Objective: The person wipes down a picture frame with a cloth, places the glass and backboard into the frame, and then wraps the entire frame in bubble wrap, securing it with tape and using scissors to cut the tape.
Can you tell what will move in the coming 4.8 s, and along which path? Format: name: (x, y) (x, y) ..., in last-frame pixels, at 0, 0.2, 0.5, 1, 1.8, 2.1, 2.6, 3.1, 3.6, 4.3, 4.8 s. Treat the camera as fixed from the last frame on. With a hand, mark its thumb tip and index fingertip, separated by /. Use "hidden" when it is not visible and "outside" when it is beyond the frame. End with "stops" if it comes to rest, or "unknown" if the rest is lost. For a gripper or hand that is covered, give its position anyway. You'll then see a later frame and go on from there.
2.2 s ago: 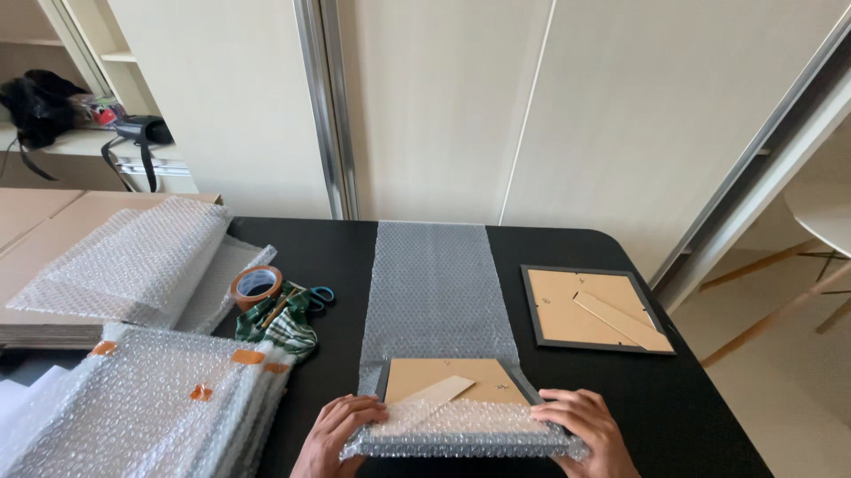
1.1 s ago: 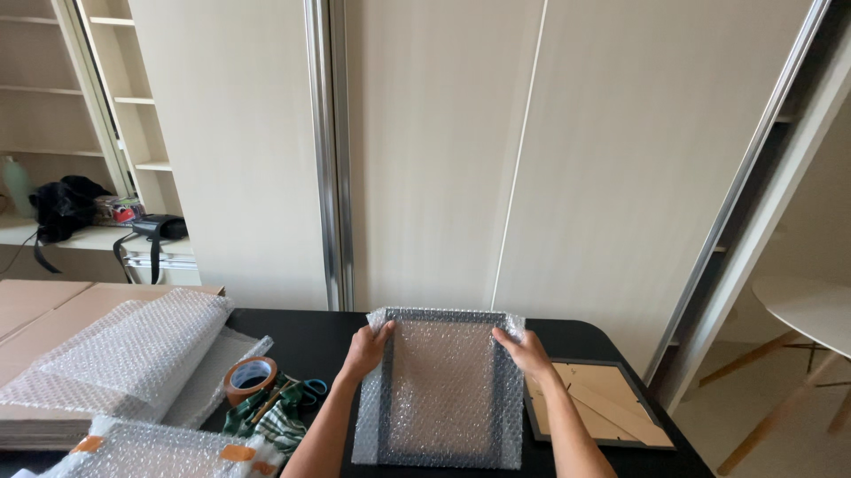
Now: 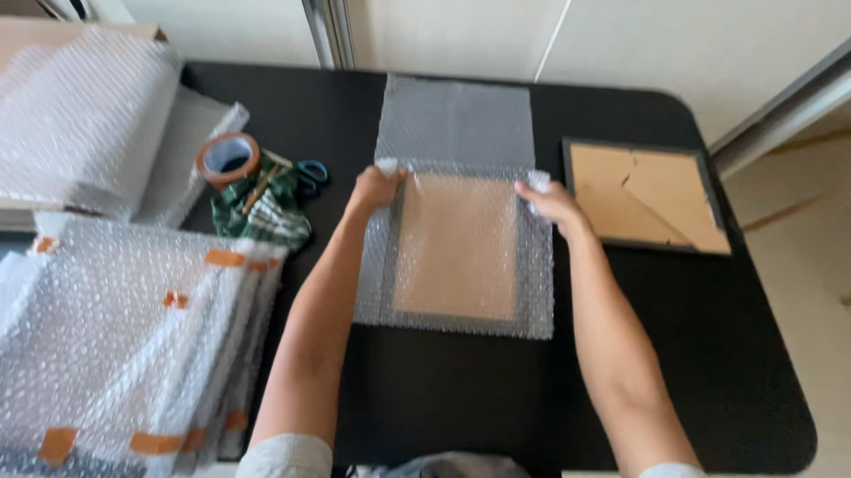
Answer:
dark-edged picture frame: (456, 247) (455, 277) (458, 299) (459, 306) (459, 315) stops
long bubble wrap sheet: (456, 219) (454, 254) (458, 292) (457, 293) (452, 267) (452, 267) (452, 267) (457, 249) (459, 307) stops
left hand: (407, 170)/(387, 180) (402, 198)/(379, 208) (396, 219)/(381, 226) (379, 217)/(365, 210) (476, 232)/(466, 228) (473, 238)/(467, 232) (416, 241)/(399, 219) (391, 214)/(383, 195) (388, 295)/(390, 294) (427, 373)/(432, 361) (429, 369)/(425, 367)
right hand: (513, 183)/(529, 195) (511, 212)/(528, 224) (516, 228)/(523, 236) (514, 234)/(557, 237) (459, 202)/(456, 191) (453, 210)/(452, 186) (504, 185)/(535, 165) (527, 203)/(548, 167) (532, 312)/(534, 299) (503, 373)/(498, 356) (498, 375)/(494, 368)

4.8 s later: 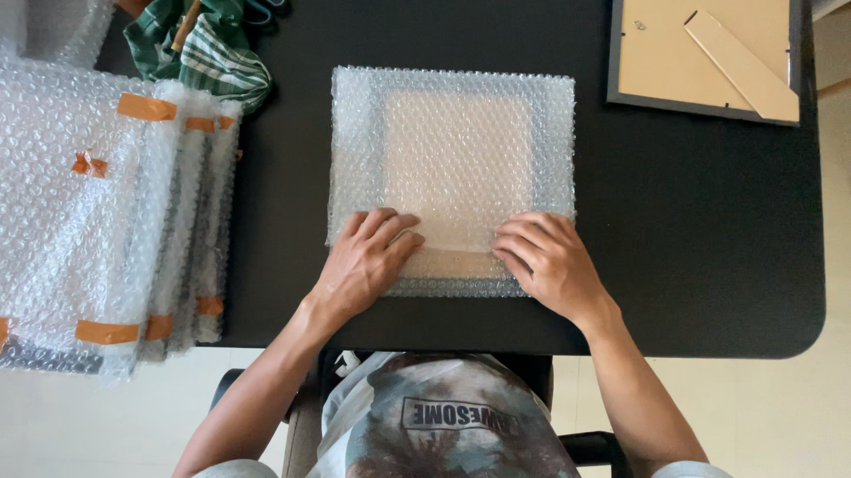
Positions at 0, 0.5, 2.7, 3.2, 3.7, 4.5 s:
bubble wrap sheet with a curled edge: (64, 29) (64, 29) (64, 29) (64, 29) outside outside
left hand: (419, 246)/(414, 244) (436, 275)/(429, 250) unknown
right hand: (497, 252)/(493, 246) (459, 300)/(467, 257) outside (181, 10)/(164, 5) outside outside

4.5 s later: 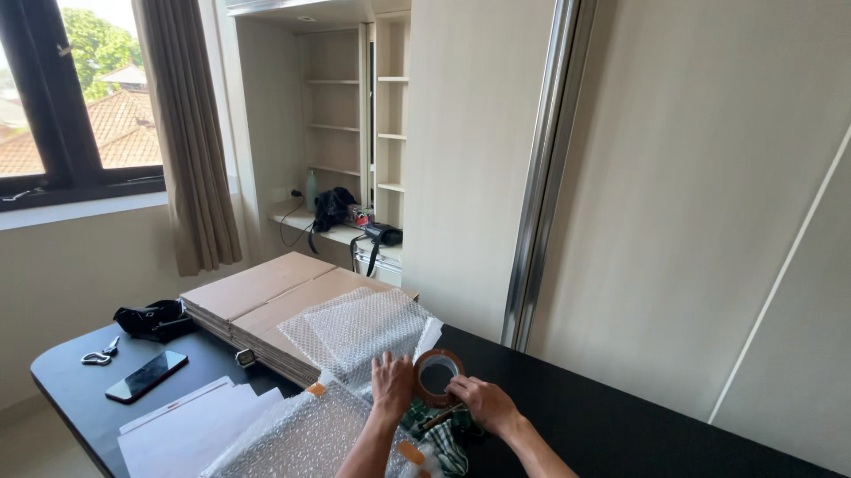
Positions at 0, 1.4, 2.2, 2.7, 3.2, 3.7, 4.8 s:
roll of brown packing tape: (439, 377) outside outside outside outside outside outside
blue-handled scissors: hidden (478, 420) (478, 420) (477, 422) (524, 445) outside outside
bubble wrap sheet with a curled edge: (410, 348) (413, 373) stops
left hand: (418, 381)/(406, 367) outside outside outside outside outside outside
right hand: (466, 393)/(446, 389) outside outside (480, 450)/(484, 434) (527, 457)/(525, 450) outside outside

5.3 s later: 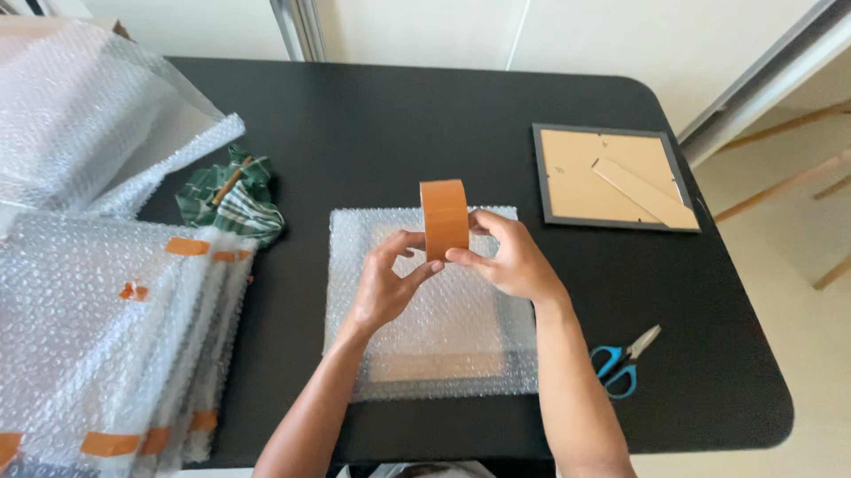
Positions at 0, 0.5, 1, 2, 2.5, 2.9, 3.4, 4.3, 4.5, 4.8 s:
roll of brown packing tape: (445, 220) (461, 209) (451, 214) (454, 229) (452, 229) (444, 243) (445, 255) (422, 251) stops
left hand: (446, 266)/(436, 237) (434, 237)/(433, 187) (428, 227)/(429, 202) (429, 217)/(425, 206) (428, 216)/(432, 218) (423, 215)/(428, 223) (424, 214)/(429, 216) (405, 220)/(401, 218) (405, 232)/(406, 225) (410, 244)/(412, 226)
right hand: (443, 256)/(455, 235) (454, 246)/(468, 230) (448, 253)/(464, 235) (441, 256)/(459, 241) (442, 261)/(457, 245) (433, 255)/(447, 246) (436, 241)/(448, 244) (613, 307)/(636, 311) (600, 290)/(604, 284) (610, 329)/(625, 327)

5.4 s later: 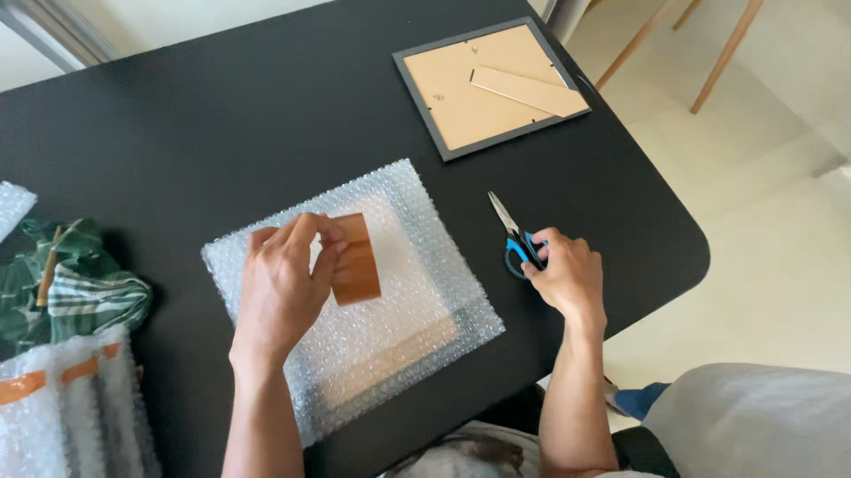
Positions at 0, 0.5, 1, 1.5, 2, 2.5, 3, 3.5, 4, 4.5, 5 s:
roll of brown packing tape: (352, 260) (366, 271) (368, 273) (371, 278) (373, 274) (373, 270) (373, 268) (377, 275) (381, 280) (377, 274) (393, 267)
blue-handled scissors: (519, 242) (454, 266) (409, 283) (403, 290) (414, 264) (438, 261) (512, 232) (466, 277) stops
small strip of brown tape: hidden hidden hidden hidden hidden hidden (364, 227) (370, 234) (368, 244) (374, 191) (437, 187)
left hand: (341, 248)/(334, 245) (359, 265)/(353, 242) (354, 239)/(354, 232) (358, 242)/(357, 233) (366, 236)/(357, 231) (360, 234)/(357, 224) (363, 251)/(358, 224) (366, 258)/(363, 228) (374, 265)/(365, 207) (362, 261)/(358, 219) (366, 262)/(359, 230)
right hand: (526, 270)/(535, 246) (496, 285)/(496, 241) (448, 270)/(450, 221) (440, 265)/(438, 226) (449, 245)/(444, 218) (460, 256)/(466, 213) (513, 243)/(535, 235) (375, 248)/(386, 228) (361, 249)/(368, 245) (381, 248)/(397, 199) (411, 278)/(446, 201)

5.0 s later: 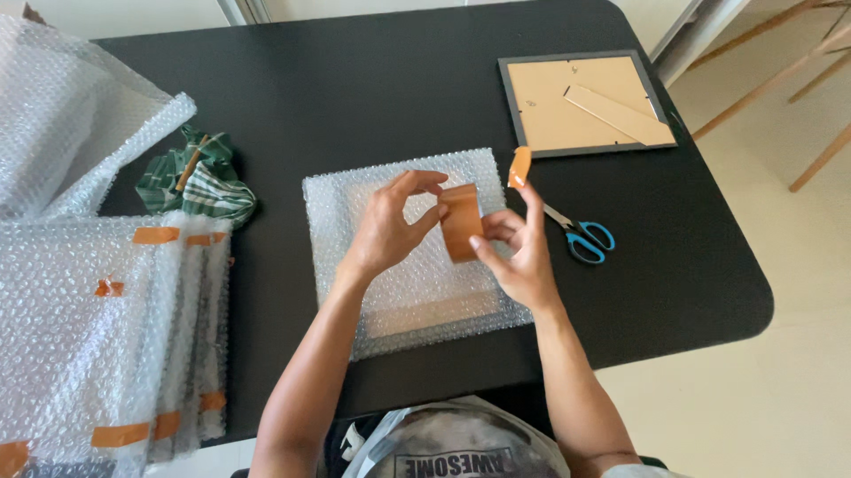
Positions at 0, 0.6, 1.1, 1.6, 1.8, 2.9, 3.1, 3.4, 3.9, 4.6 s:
roll of brown packing tape: (463, 224) (596, 202) (586, 202) stops
small strip of brown tape: (520, 166) (583, 163) (440, 296) (434, 294) (433, 297) (430, 295) (429, 299) (429, 296) (427, 295) (435, 295)
left hand: (442, 212)/(445, 182) (426, 308)/(425, 286) (420, 298)/(416, 303) (419, 313)/(419, 306) (419, 313)/(420, 304) (421, 314)/(416, 309) (421, 313)/(416, 310) (422, 315)/(421, 305) (441, 334)/(427, 310) (371, 182)/(369, 165)
right hand: (475, 241)/(524, 181) (566, 219)/(582, 178) (437, 285)/(453, 289) (431, 302)/(447, 294) (431, 304)/(444, 293) (438, 301)/(426, 268) (429, 295)/(430, 267) (416, 278)/(432, 263) (421, 293)/(435, 277) (447, 335)/(452, 331)

